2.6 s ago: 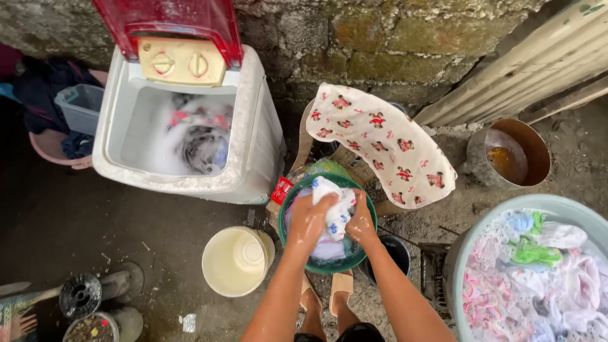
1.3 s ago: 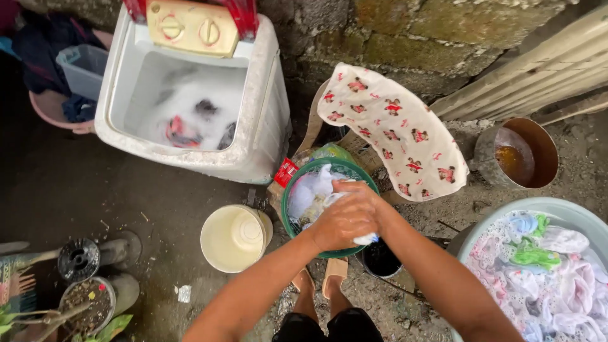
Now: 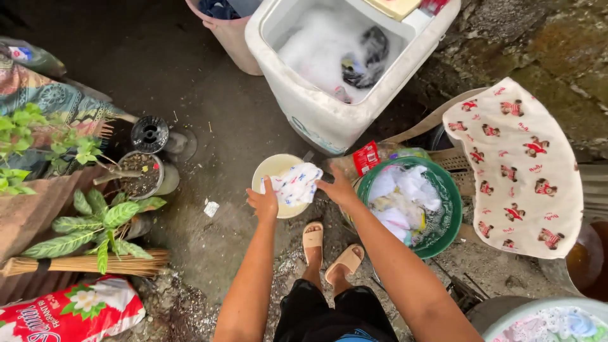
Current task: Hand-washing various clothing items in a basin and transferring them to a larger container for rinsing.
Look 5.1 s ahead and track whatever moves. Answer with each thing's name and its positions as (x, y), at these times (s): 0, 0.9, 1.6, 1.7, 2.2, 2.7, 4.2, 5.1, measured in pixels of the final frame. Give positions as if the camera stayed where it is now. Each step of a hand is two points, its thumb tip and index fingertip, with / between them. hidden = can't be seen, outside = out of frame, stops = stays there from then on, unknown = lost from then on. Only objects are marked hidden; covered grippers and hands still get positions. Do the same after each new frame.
white garment with pink trim: hidden (363, 218) (375, 200) (388, 209) (375, 190) (372, 209) (397, 206) (400, 202)
left hand: (267, 176)/(248, 190) (400, 195)/(379, 184) (446, 191)/(420, 194) (446, 199)/(425, 203) (395, 198)/(383, 187) (438, 190)/(410, 198) (436, 199)/(414, 204) (475, 252)/(470, 253)
right hand: (313, 182)/(331, 165) (412, 215)/(416, 206) (420, 190)/(422, 202) (439, 191)/(432, 202) (400, 210)/(408, 204) (412, 201)/(416, 206) (467, 215)/(465, 216) (427, 208)/(409, 197)

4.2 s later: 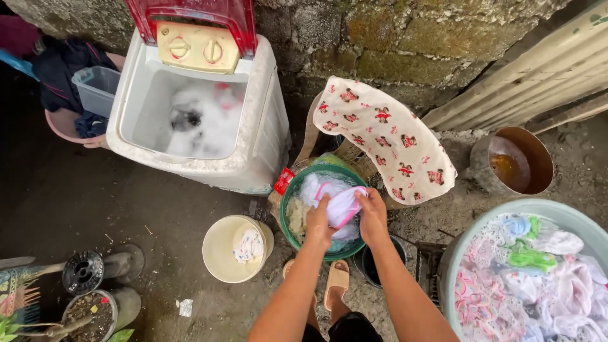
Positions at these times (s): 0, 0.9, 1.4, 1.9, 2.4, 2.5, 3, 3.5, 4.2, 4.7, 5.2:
white garment with pink trim: (342, 204) (341, 201) (336, 216) (253, 234) (238, 238) stops
left hand: (330, 192)/(325, 204) (370, 221)/(369, 223) (362, 235)/(358, 237) (221, 231)/(210, 232) (282, 207)/(282, 201) (315, 198)/(312, 188) (344, 192)/(333, 190) (331, 192)/(332, 202) (340, 197)/(329, 204) (328, 192)/(323, 205) (322, 196)/(313, 205)
right hand: (354, 193)/(355, 194) (324, 204)/(308, 203) (317, 209)/(309, 208) (224, 224)/(233, 221) (296, 206)/(295, 205) (328, 200)/(327, 199) (352, 195)/(345, 202) (337, 184)/(337, 192) (341, 198)/(337, 200) (337, 192)/(341, 201) (330, 206)/(331, 197)

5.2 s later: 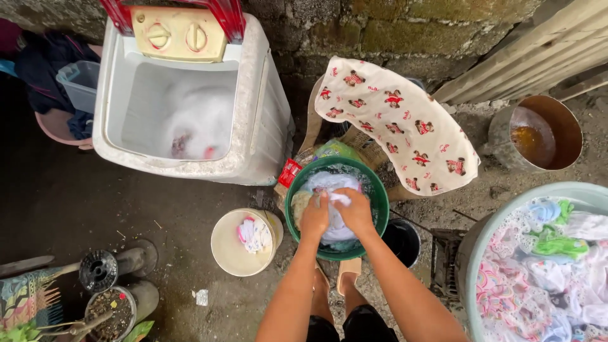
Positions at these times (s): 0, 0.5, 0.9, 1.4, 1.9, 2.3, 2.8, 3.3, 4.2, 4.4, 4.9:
small white garment: (335, 202) (338, 202) (350, 197) (336, 195) (251, 240) stops
pale yellow cloth: (301, 204) (301, 204) (301, 204) (301, 204) (301, 204) (333, 201) (341, 210) (329, 211) (337, 217) (334, 214) (339, 200)
left hand: (326, 195)/(317, 204) (347, 203)/(326, 193) (352, 215)/(348, 215) (323, 223)/(314, 221) (245, 252)/(233, 242) (323, 205)/(312, 197) (337, 184)/(324, 190) (330, 192)/(329, 200) (330, 193)/(325, 197) (334, 187)/(335, 194) (336, 199)/(334, 199)
right hand: (335, 204)/(336, 194) (338, 189)/(335, 180) (353, 163)/(344, 180) (317, 181)/(316, 196) (249, 220)/(249, 218) (348, 206)/(344, 205) (358, 201)/(351, 204) (335, 196)/(334, 204) (338, 195)/(340, 205) (339, 195)/(338, 203) (336, 210)/(339, 202)

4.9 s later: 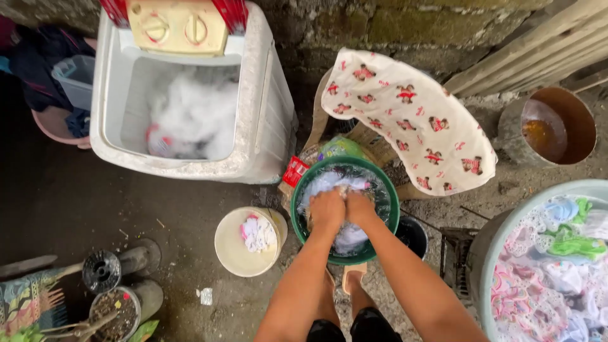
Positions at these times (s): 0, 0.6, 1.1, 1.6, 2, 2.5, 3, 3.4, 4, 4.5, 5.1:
pale yellow cloth: (342, 194) (331, 199) (350, 200) (361, 192) (318, 202) (270, 214) (260, 241) stops
small lavender-white garment: hidden hidden hidden hidden hidden hidden (340, 182) (343, 179) (346, 208) (334, 193) (347, 199)
left hand: (340, 195)/(338, 195) (318, 186)/(324, 191) (330, 187)/(337, 194) (350, 183)/(348, 190) (348, 176)/(350, 204) (235, 244)/(209, 241) (326, 193)/(324, 184) (342, 188)/(334, 184) (346, 190)/(342, 202) (328, 200)/(323, 189) (343, 186)/(336, 188)
right hand: (339, 204)/(342, 196) (325, 200)/(331, 195) (353, 189)/(354, 183) (355, 180)/(348, 179) (349, 174)/(340, 177) (250, 228)/(251, 210) (342, 205)/(338, 201) (365, 218)/(362, 214) (335, 182)/(340, 194) (335, 199)/(345, 183) (348, 178)/(347, 192)

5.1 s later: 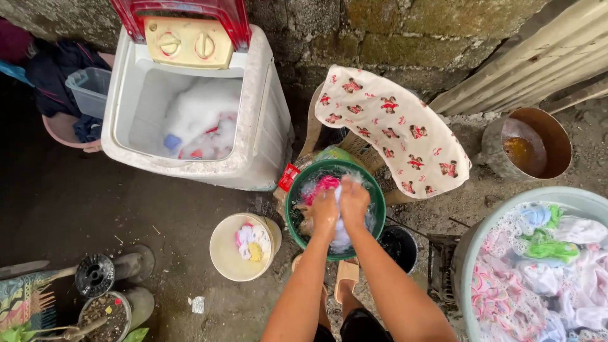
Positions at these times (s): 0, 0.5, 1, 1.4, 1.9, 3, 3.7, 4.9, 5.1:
small lavender-white garment: (340, 201) (335, 203) (332, 202) (337, 181) (340, 194) (322, 195) (245, 241) stops
bright pink cloth: (323, 186) (323, 186) (323, 186) (323, 186) (323, 186) (323, 186) (323, 186) (330, 207) (329, 207)
left hand: (335, 188)/(330, 192) (326, 211)/(317, 196) (337, 199)/(340, 173) (342, 199)/(332, 181) (312, 183)/(329, 184) (307, 200)/(298, 187) (273, 216)/(271, 211) (326, 196)/(323, 200) (335, 187)/(329, 196)
right hand: (341, 183)/(340, 197) (334, 213)/(339, 205) (343, 204)/(339, 187) (334, 201)/(340, 176) (330, 192)/(338, 190) (329, 191)/(325, 182) (303, 214)/(300, 207) (334, 181)/(333, 193) (336, 189)/(335, 199)

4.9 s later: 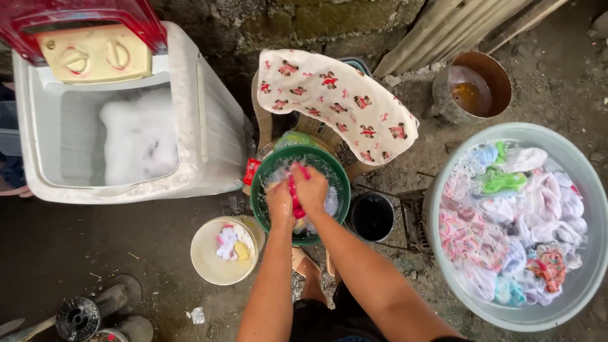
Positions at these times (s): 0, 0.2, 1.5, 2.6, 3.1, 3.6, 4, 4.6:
bright pink cloth: (297, 193) (297, 193) (296, 187) (310, 194) (301, 191) (302, 177) (277, 195) (240, 221)
left hand: (290, 183)/(289, 188) (296, 173)/(293, 182) (296, 191)/(282, 189) (293, 178)/(303, 184) (295, 178)/(291, 183) (331, 197)/(335, 196) (337, 202)/(334, 204) (221, 224)/(214, 226)
right hand: (293, 168)/(296, 179) (299, 174)/(301, 184) (305, 190)/(307, 174) (298, 188)/(301, 175) (304, 175)/(306, 167) (291, 182)/(277, 180) (287, 196)/(283, 199) (234, 202)/(229, 200)

